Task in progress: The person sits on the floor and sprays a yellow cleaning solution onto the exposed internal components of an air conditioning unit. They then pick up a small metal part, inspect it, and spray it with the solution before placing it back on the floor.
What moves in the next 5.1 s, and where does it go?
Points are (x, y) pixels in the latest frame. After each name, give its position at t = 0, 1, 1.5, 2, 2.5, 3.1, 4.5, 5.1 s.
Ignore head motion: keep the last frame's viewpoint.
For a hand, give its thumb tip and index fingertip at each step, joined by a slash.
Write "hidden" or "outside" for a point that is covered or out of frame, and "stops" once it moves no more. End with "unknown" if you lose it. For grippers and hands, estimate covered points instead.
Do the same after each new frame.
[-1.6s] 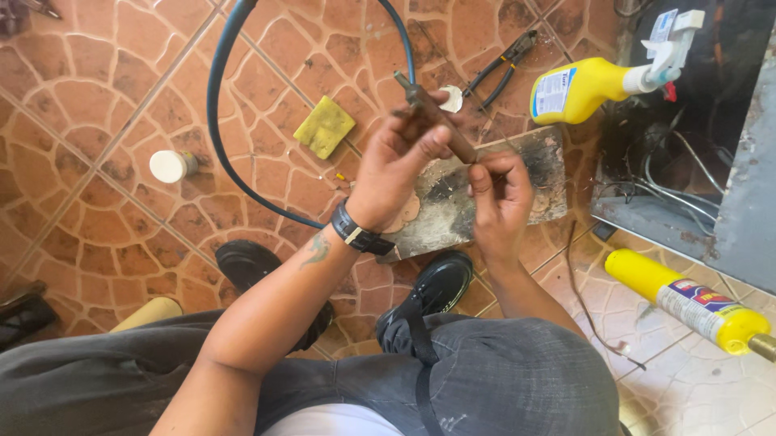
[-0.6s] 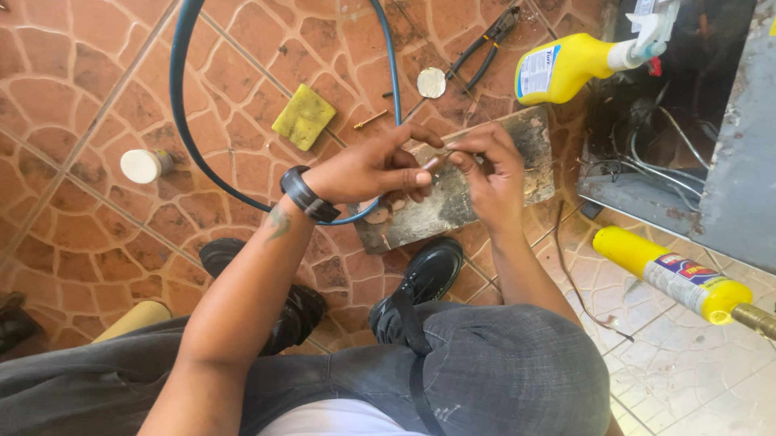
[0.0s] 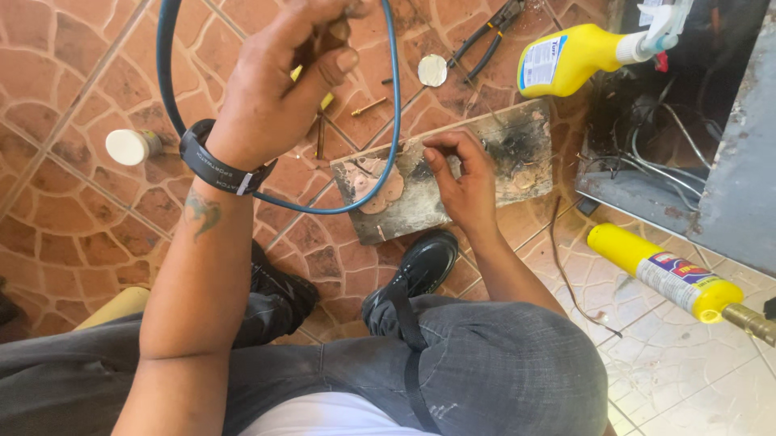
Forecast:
copper filter drier: (320, 39) (455, 147) (457, 146) (476, 189) (467, 202) (468, 203) (468, 165) (461, 100)
left hand: (349, 61)/(353, 23) (458, 156)/(461, 147) (462, 156)/(459, 141) (475, 173)/(484, 170) (468, 167)/(491, 173) (464, 165)/(495, 170) (465, 131)/(482, 122) (407, 87)/(417, 70)
right hand: (426, 153)/(428, 146) (463, 141)/(472, 138) (465, 142)/(474, 142) (486, 171)/(491, 157) (495, 166)/(495, 156) (495, 167)/(493, 156) (485, 143)/(494, 110) (503, 144)/(511, 110)

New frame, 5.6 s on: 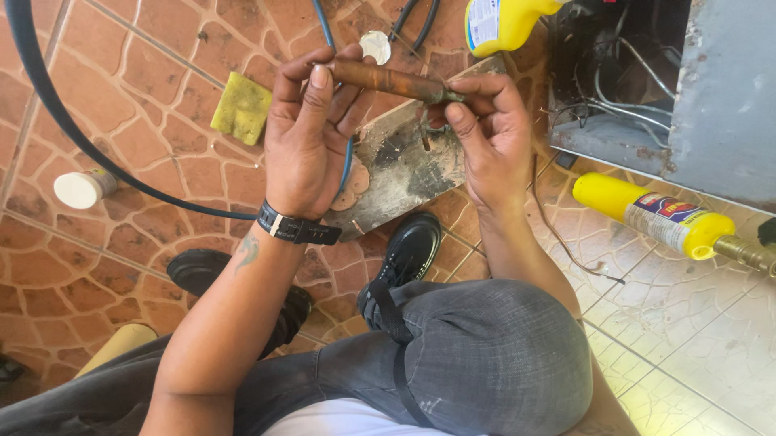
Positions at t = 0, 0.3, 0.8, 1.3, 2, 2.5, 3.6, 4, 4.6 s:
copper filter drier: (386, 80) (394, 81) (390, 78) (390, 85) (355, 90) (364, 89) (356, 103) (345, 90) (339, 91)
yellow spray bottle: (509, 18) (509, 18) (509, 18) (509, 18) (509, 18) (504, 10) (393, 174) (374, 179) (378, 186)
left hand: (316, 78)/(325, 56) (322, 82)/(332, 59) (326, 81)/(333, 62) (324, 80)/(329, 76) (329, 83)/(338, 49) (365, 98)/(360, 51) (325, 84)/(335, 49) (312, 78)/(317, 44) (298, 74)/(303, 47)
right hand: (451, 107)/(459, 86) (461, 100)/(466, 83) (462, 96)/(462, 84) (462, 98)/(460, 96) (449, 91)/(463, 86) outside (414, 174)/(422, 150) (399, 180)/(410, 161) (409, 170)/(418, 154)

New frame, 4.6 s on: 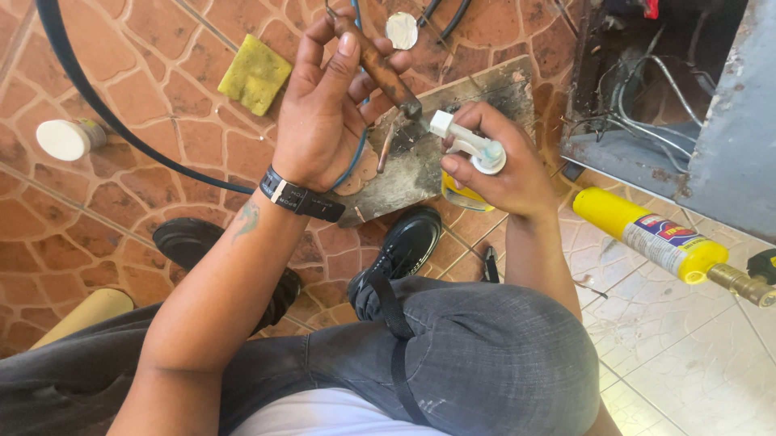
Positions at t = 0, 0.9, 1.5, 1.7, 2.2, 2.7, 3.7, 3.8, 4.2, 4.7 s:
copper filter drier: (381, 70) (387, 84) (375, 78) (379, 82) (356, 85) outside outside outside outside outside
yellow spray bottle: (472, 172) (468, 169) (540, 61) (547, 21) (546, 17) outside outside outside outside (577, 14)
left hand: (343, 46)/(349, 18) (348, 54)/(366, 59) (337, 46)/(346, 60) (344, 46)/(350, 63) (342, 15)/(349, 24) outside outside outside outside outside
right hand: (442, 162)/(453, 146) (448, 167)/(460, 144) (586, 57)/(619, 24) (579, 5)/outside outside outside (554, 28)/outside (548, 34)/outside (518, 31)/outside (512, 59)/(559, 19)

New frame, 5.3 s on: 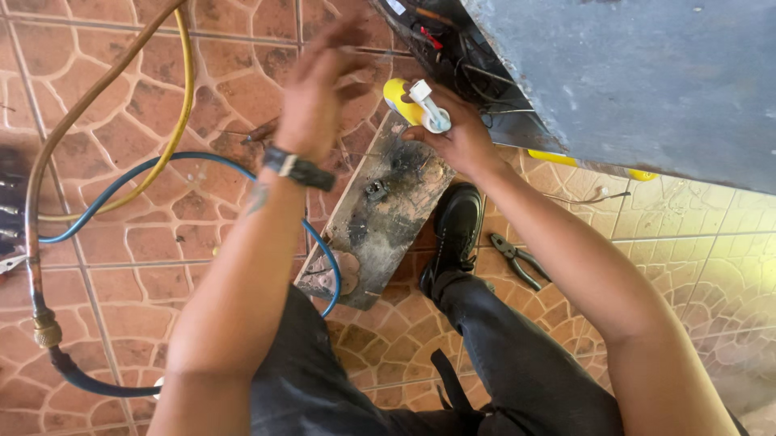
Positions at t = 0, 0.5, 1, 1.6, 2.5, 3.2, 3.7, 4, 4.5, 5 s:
yellow spray bottle: (411, 104) (420, 108) (417, 103) (416, 103) (414, 109) (434, 121) (435, 125) (436, 123) (436, 125) (433, 119)
left hand: (341, 51)/(349, 18) (379, 36)/(407, 13) (376, 30)/(399, 6) (369, 25)/(396, 2) (334, 10)/(401, 3) (392, 26)/(427, 38) (407, 19)/(445, 42) (410, 12)/(455, 33) (438, 49)/(456, 20) (411, 89)/(456, 23)
right hand: (402, 139)/(405, 99) (407, 139)/(412, 101) (405, 136)/(410, 96) (405, 139)/(412, 99) (407, 141)/(413, 105) (413, 145)/(424, 109) (412, 147)/(423, 109) (412, 146)/(425, 107) (412, 146)/(425, 101) (412, 147)/(423, 111)

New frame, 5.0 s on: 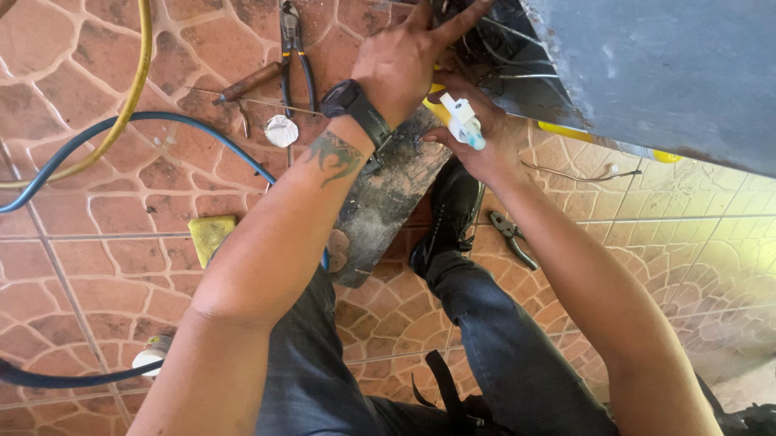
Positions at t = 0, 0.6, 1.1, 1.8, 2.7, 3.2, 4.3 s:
yellow spray bottle: (445, 109) (467, 138) (525, 178) (477, 143) (487, 127) (484, 127) (488, 136)
left hand: (422, 72)/outside (404, 70)/(422, 43) (414, 88)/(421, 74) (404, 108)/(407, 80) (401, 120)/(403, 87) (402, 121)/(403, 87) (393, 120)/(393, 87)
right hand: (420, 141)/(435, 99) (446, 220)/(464, 182) (499, 177)/(523, 146) (444, 94)/(479, 70) (478, 64)/(489, 53) (480, 58)/(487, 51) (477, 71)/(485, 62)

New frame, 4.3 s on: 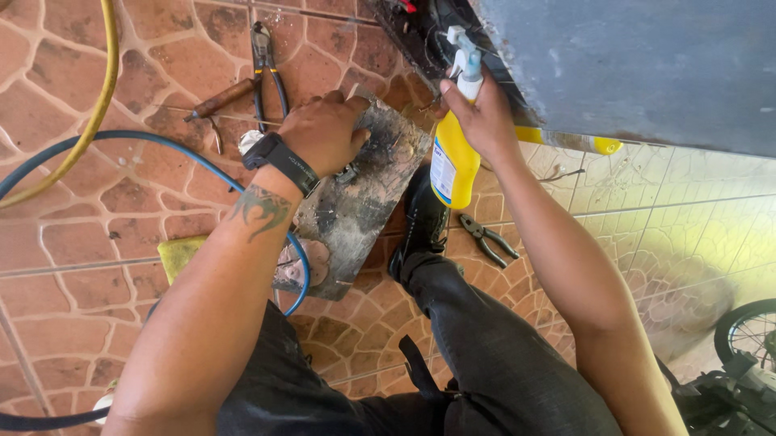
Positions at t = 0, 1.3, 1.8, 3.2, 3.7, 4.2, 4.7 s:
yellow spray bottle: (457, 147) (452, 140) (451, 142) (453, 155) (485, 174) (525, 171) (566, 168)
left hand: (364, 136)/(362, 104) (359, 137)/(357, 107) (358, 138)/(357, 106) (354, 140)/(353, 109) (350, 136)/(353, 105) (344, 172)/(348, 128) (346, 188)/(338, 143)
right hand: (441, 86)/(448, 76) (433, 78)/(444, 64) (433, 79)/(444, 69) (456, 96)/(468, 83) (484, 157)/(500, 132) (508, 183)/(525, 147) (548, 198)/(555, 150)

